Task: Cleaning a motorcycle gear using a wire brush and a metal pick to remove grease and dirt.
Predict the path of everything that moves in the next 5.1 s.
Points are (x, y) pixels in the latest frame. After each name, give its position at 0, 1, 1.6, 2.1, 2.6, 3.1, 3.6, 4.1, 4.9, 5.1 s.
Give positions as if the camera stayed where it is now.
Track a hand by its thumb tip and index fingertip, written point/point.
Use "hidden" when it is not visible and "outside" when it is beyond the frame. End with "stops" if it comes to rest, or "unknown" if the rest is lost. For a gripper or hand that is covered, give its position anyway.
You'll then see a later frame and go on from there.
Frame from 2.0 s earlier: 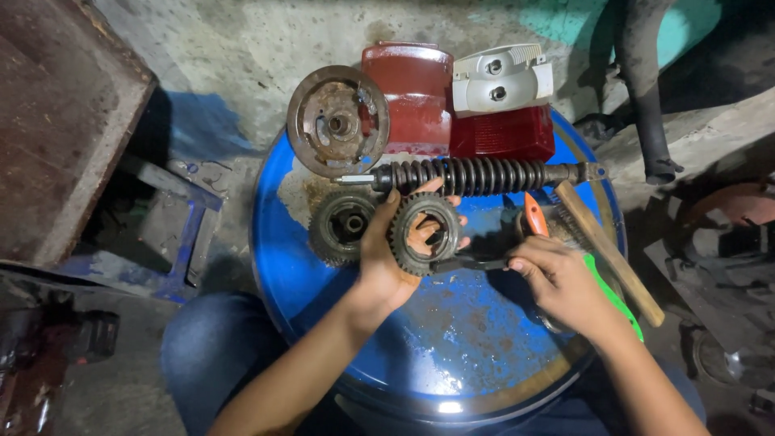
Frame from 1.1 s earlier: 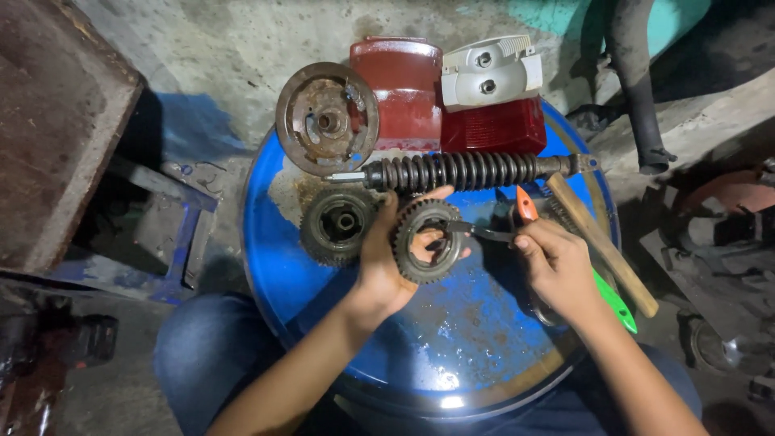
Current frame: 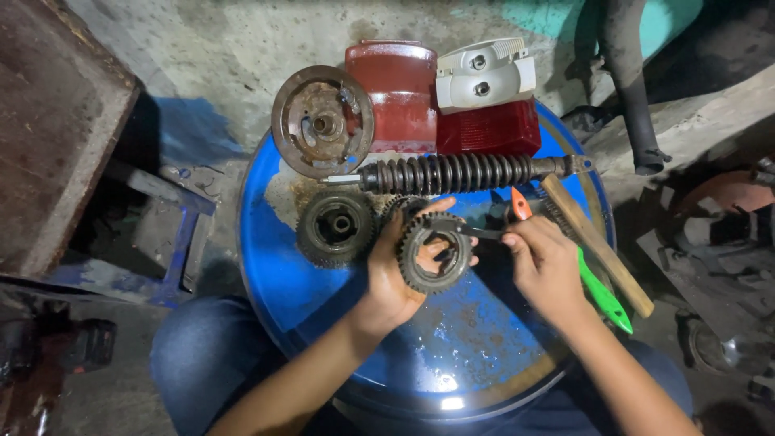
toothed metal ring gear: (435, 252) (439, 259) (416, 239) (436, 258) (412, 239) (432, 254) (407, 236) (420, 247) (405, 238) (411, 239)
small black wire brush: (486, 234) (472, 245) (483, 265) (464, 254) (486, 255) (461, 259) (487, 243) (452, 266) (474, 261) (465, 270)
left hand: (394, 212)/(450, 201) (395, 211)/(461, 209) (366, 196)/(430, 185) (395, 214)/(452, 209) (358, 196)/(424, 184) (386, 209)/(445, 201) (357, 194)/(419, 180) (373, 200)/(437, 197) (362, 195)/(421, 183) (364, 197)/(425, 185)
right hand: (504, 233)/(503, 239) (493, 242)/(491, 245) (498, 258)/(505, 275) (481, 253)/(483, 255) (505, 253)/(513, 268) (477, 261)/(477, 263) (501, 245)/(505, 254) (467, 267)/(468, 263) (490, 259)/(500, 272) (479, 267)/(492, 276)

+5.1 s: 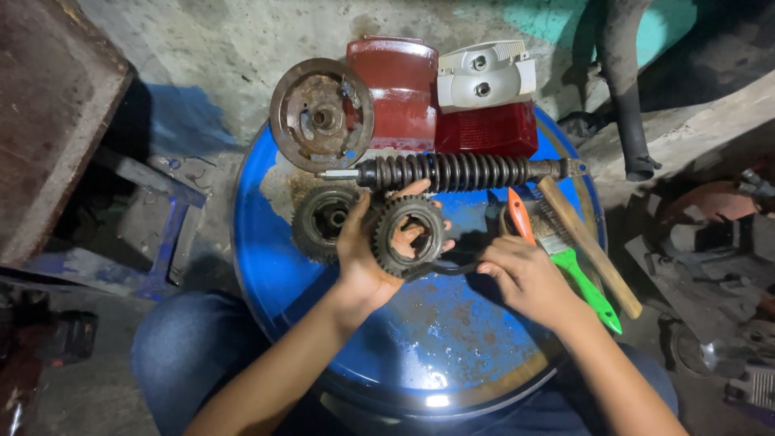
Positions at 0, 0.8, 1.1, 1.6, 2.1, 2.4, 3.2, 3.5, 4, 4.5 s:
toothed metal ring gear: (409, 236) (407, 237) (411, 237) (423, 250) (418, 247) (398, 232) (426, 251) (414, 242) (399, 232) (403, 235)
small black wire brush: (461, 269) (486, 241) (468, 263) (452, 274) (480, 231) (474, 244) (451, 252) (478, 227) (464, 260) (453, 260)
left hand: (364, 192)/(425, 183) (356, 189)/(418, 181) (366, 193)/(419, 182) (379, 199)/(439, 196) (375, 189)/(443, 197) (350, 185)/(413, 177) (380, 200)/(447, 200) (364, 189)/(432, 186) (350, 188)/(409, 176) (352, 192)/(415, 179)
right hand: (476, 266)/(488, 276) (501, 241)/(512, 263) (485, 255)/(498, 274) (469, 268)/(471, 270) (500, 231)/(501, 247) (496, 247)/(507, 272) (470, 253)/(470, 258) (494, 227)/(493, 241) (480, 261)/(490, 280) (469, 254)/(475, 267)

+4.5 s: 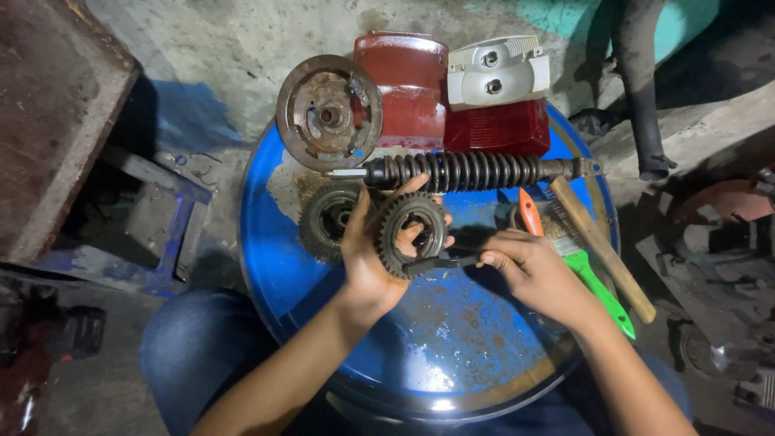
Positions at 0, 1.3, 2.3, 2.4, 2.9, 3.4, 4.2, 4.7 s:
small black wire brush: (461, 262) (481, 240) (476, 224) (473, 230) (465, 236) (457, 250) (461, 265) (459, 268)
left hand: (359, 192)/(423, 178) (362, 190)/(419, 172) (357, 185)/(411, 168) (357, 185)/(412, 167) (363, 190)/(420, 173) (355, 188)/(409, 170) (353, 183)/(406, 165) (357, 183)/(417, 167)
right hand: (479, 256)/(484, 268) (501, 241)/(506, 257) (497, 237)/(483, 264) (491, 245)/(480, 272) (481, 254)/(477, 281) (470, 263)/(480, 277) (470, 268)/(490, 283) (482, 269)/(491, 274)

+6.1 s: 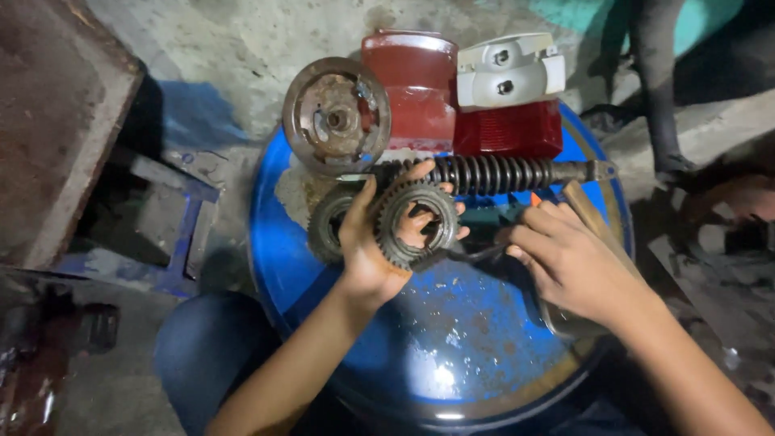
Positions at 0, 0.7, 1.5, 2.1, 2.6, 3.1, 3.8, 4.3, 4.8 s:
small black wire brush: (470, 257) (482, 251) (460, 264) (492, 243) (474, 255) (469, 255) (467, 257) (480, 242) (484, 243)
left hand: (370, 182)/(429, 163) (395, 183)/(453, 172) (396, 202)/(455, 181) (406, 207)/(458, 181) (409, 183)/(455, 175) (401, 200)/(450, 180) (403, 203)/(450, 181) (409, 207)/(445, 177) (404, 202)/(447, 178)
right hand: (510, 253)/(510, 247) (517, 236)/(508, 223) (482, 256)/(484, 227) (520, 233)/(523, 204) (496, 244)/(499, 218) (491, 248)/(493, 223) (490, 248)/(491, 219) (506, 230)/(509, 204) (508, 230)/(513, 204)

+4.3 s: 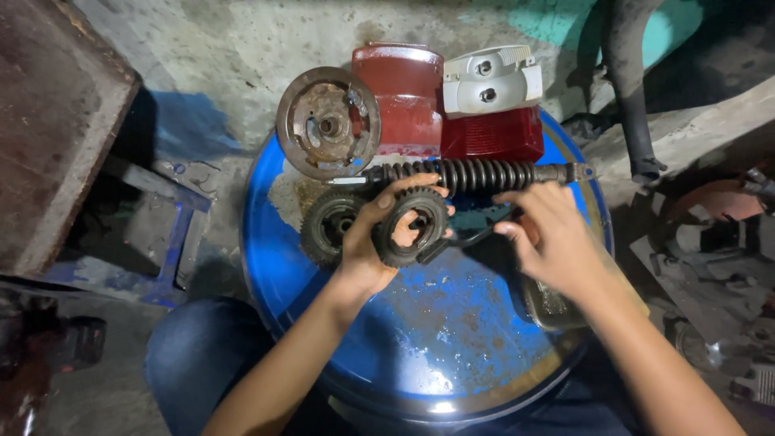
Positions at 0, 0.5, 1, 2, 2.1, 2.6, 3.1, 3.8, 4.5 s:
toothed metal ring gear: (412, 225) (414, 226) (413, 229) (414, 229) (413, 230) (416, 235) (420, 239) (423, 250) (424, 259)
small black wire brush: (471, 240) (475, 241) (456, 258) (483, 235) (470, 250) (464, 262) (485, 245) (485, 256) (476, 269)
left hand: (401, 203)/(436, 175) (396, 199)/(438, 176) (397, 196)/(435, 176) (390, 196)/(435, 176) (393, 198)/(436, 176) (399, 205)/(443, 186) (404, 215)/(446, 194) (413, 217)/(455, 206) (422, 222)/(462, 221)
right hand: (496, 228)/(499, 202) (499, 228)/(503, 203) (478, 248)/(480, 224) (513, 226)/(510, 204) (500, 238)/(497, 217) (489, 251)/(483, 224) (511, 234)/(511, 209) (508, 247)/(513, 218) (496, 260)/(496, 231)

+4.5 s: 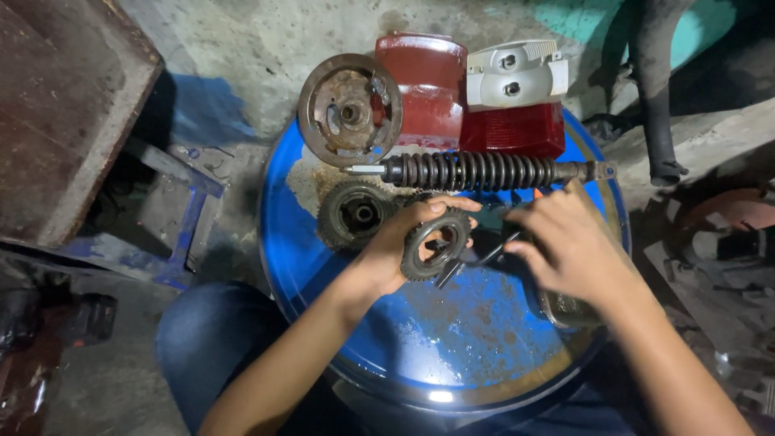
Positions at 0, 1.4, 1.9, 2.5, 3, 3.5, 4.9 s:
toothed metal ring gear: (436, 245) (434, 232) (437, 235) (440, 241) (442, 245) (442, 246) (454, 244)
small black wire brush: (486, 258) (485, 257) (485, 258) (494, 251) (484, 263) (510, 229) (502, 226)
left hand: (436, 207)/(475, 209) (424, 202)/(465, 192) (430, 207)/(468, 199) (442, 212)/(475, 207) (449, 222)/(480, 212) (436, 210)/(475, 201) (454, 203)/(486, 205)
right hand: (507, 250)/(508, 221) (515, 249)/(524, 232) (512, 250)/(514, 226) (518, 243)/(528, 225) (506, 254)/(513, 229) (550, 217)/(554, 196) (526, 219)/(530, 201)

